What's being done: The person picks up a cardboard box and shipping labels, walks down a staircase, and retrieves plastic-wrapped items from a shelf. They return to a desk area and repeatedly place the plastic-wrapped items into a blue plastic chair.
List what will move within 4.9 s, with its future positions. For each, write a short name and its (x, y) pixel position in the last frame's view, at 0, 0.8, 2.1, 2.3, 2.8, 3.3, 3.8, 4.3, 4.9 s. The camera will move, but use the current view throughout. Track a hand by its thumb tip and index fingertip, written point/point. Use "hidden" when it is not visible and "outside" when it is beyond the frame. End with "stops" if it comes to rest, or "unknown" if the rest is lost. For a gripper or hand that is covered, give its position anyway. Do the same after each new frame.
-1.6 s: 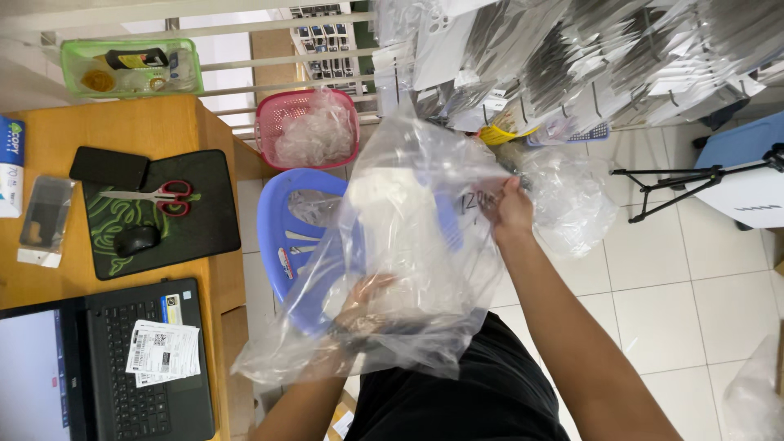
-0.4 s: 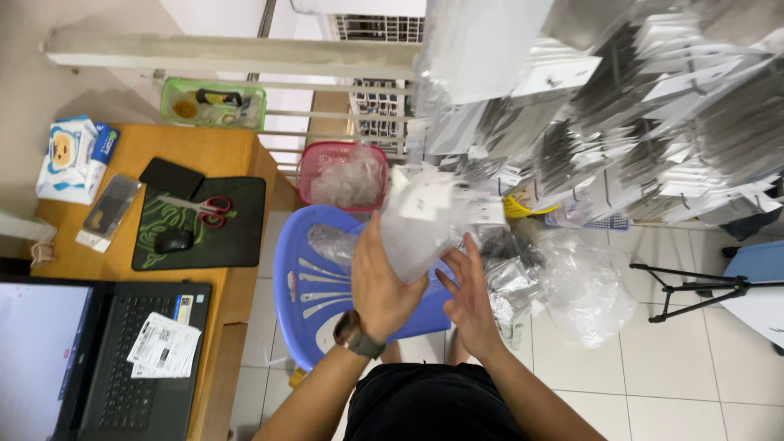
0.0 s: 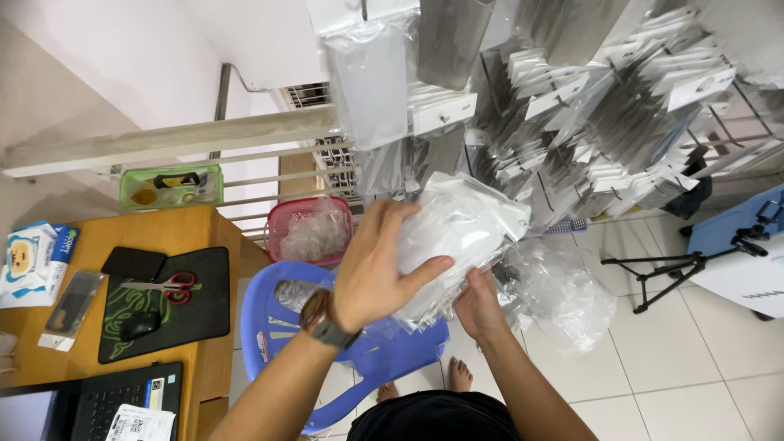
stack of packaged clear phone cases: (456, 245) (480, 241) (468, 221) (468, 221) (475, 222) (472, 209) (487, 210) (495, 219) (490, 213)
packaged clear phone case: hidden hidden hidden hidden (371, 91) (375, 67) hidden hidden hidden
packaged clear phone case: hidden hidden hidden hidden hidden hidden (393, 115) (390, 99) (392, 77)
left hand: (443, 262)/(413, 209) (352, 108)/(329, 22) (495, 196)/(463, 132) (463, 172)/(461, 102) (356, 90)/(347, 23) (430, 122)/(390, 86) (385, 65)/outside (381, 65)/outside (386, 70)/(304, 5)
right hand: (477, 269)/(471, 241) (535, 241)/(503, 224) (511, 229)/(479, 210) (503, 231)/(479, 211) (505, 227)/(489, 211) (498, 223)/(482, 200) (505, 220)/(492, 205) (540, 228)/(501, 204) (538, 227)/(510, 203)

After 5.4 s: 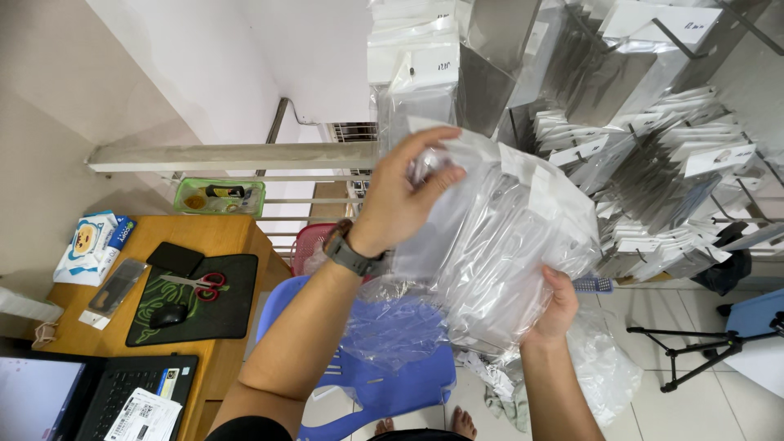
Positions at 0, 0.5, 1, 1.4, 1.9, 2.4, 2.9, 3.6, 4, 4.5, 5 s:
stack of packaged clear phone cases: (514, 245) (522, 245) (521, 241) (517, 244) (520, 251) (523, 251) (468, 295) (360, 383) (414, 425) (415, 433) (420, 439)
packaged clear phone case: (439, 202) (414, 134) (412, 99) hidden hidden hidden hidden hidden hidden hidden hidden
packaged clear phone case: hidden hidden (453, 198) (416, 138) (411, 94) hidden hidden hidden hidden hidden hidden
packaged clear phone case: hidden hidden hidden hidden (459, 195) (416, 135) (424, 120) hidden hidden hidden hidden
left hand: (459, 174)/(454, 127) (415, 117)/(405, 65) (469, 169)/(460, 124) (401, 124)/(400, 79) (460, 165)/(457, 137) (408, 114)/(403, 75) (439, 296)/(418, 231) (351, 386)/(341, 366) outside outside outside
right hand: (549, 272)/(528, 247) (562, 274)/(542, 244) (555, 268)/(531, 239) (553, 263)/(528, 242) (544, 264)/(524, 240) (549, 255)/(530, 234) (473, 270)/(446, 257) (437, 316)/(424, 341) (446, 406)/(442, 403) (452, 410)/(448, 409) (465, 431)/(464, 416)

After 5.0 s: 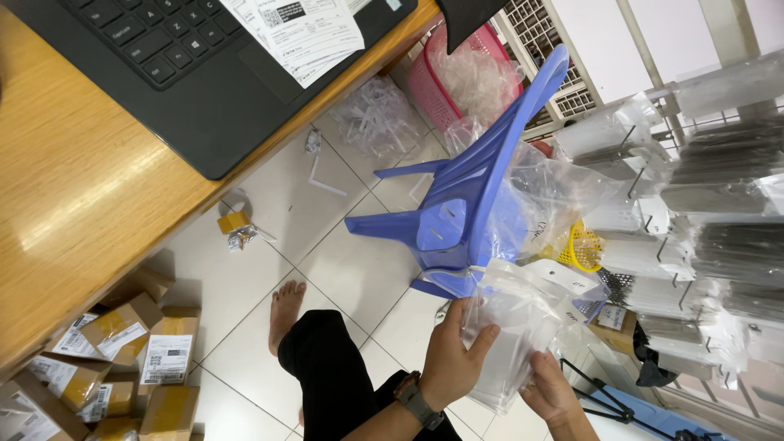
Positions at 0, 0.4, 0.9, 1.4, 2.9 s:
stack of packaged clear phone cases: (521, 333) (547, 330) (678, 354) (779, 339) (621, 231)
left hand: (498, 327)/(486, 297) (544, 325)/(530, 299) (758, 320)/outside outside (628, 229)/(633, 141)
right hand: (539, 354)/(514, 333) (551, 351)/(532, 330) (650, 380)/(621, 355) outside/(772, 342) (717, 314)/(693, 294)

